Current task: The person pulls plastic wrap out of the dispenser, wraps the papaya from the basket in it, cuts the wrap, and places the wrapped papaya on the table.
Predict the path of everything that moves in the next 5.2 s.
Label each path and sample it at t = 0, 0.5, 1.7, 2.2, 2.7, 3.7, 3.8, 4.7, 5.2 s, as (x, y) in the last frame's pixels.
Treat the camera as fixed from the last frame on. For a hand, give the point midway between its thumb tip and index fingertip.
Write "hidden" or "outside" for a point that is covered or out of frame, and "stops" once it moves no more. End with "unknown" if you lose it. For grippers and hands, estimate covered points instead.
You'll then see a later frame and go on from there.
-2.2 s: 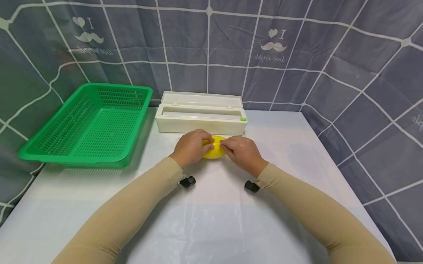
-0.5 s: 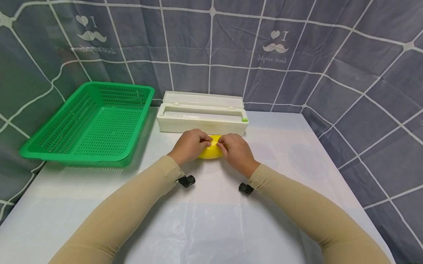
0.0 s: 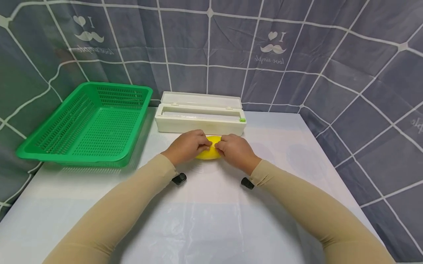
left hand: (208, 148) (204, 147) (198, 144) (196, 145) (187, 140) (198, 145) (198, 145) (200, 149) (202, 149)

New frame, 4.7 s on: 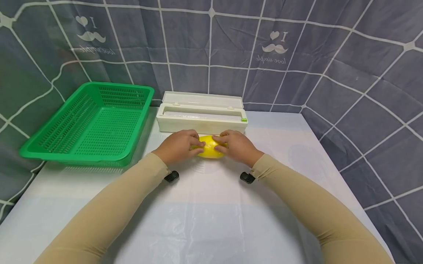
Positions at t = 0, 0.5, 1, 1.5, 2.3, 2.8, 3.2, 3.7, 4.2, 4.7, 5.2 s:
left hand: (201, 148) (203, 149) (201, 150) (205, 152) (208, 154) (206, 156) (206, 155) (209, 163) (208, 156) (206, 154) (205, 152)
right hand: (211, 143) (213, 144) (213, 146) (212, 147) (213, 148) (213, 148) (214, 146) (213, 143) (212, 142) (205, 150) (208, 149)

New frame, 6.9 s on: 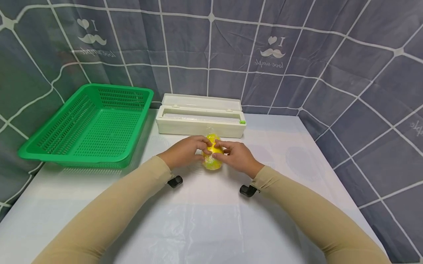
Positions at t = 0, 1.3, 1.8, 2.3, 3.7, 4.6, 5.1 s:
yellow papaya in plastic wrap: (212, 153) (212, 153) (212, 153) (211, 153) (217, 156) (210, 163) (209, 163)
left hand: (205, 159) (209, 151) (207, 150) (212, 154) (210, 158) (209, 162) (207, 163)
right hand: (211, 151) (214, 151) (215, 149) (216, 147) (223, 148) (217, 164) (216, 170)

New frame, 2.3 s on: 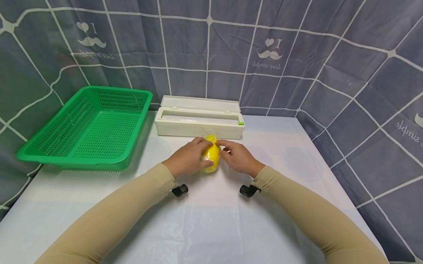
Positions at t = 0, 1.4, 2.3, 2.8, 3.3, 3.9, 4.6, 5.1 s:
yellow papaya in plastic wrap: (210, 154) (215, 157) (209, 163) (208, 164) (207, 164) (209, 162) stops
left hand: (211, 154) (209, 159) (208, 162) (206, 164) (205, 162) (205, 163) (203, 167) (205, 161)
right hand: (215, 148) (222, 149) (216, 164) (215, 171) (212, 180) (210, 169) (207, 169) (210, 162)

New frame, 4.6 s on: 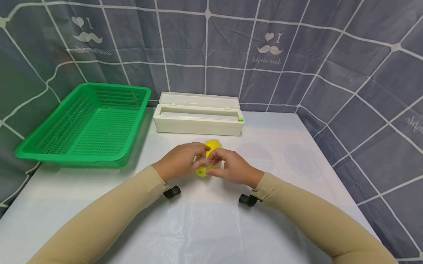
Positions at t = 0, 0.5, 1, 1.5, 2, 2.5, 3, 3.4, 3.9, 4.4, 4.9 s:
left hand: (203, 165) (204, 159) (205, 156) (205, 155) (204, 144) (208, 148) (207, 149) (206, 149) (206, 147) (203, 146) (205, 151)
right hand: (206, 167) (209, 160) (208, 158) (207, 160) (207, 161) (208, 151) (206, 152) stops

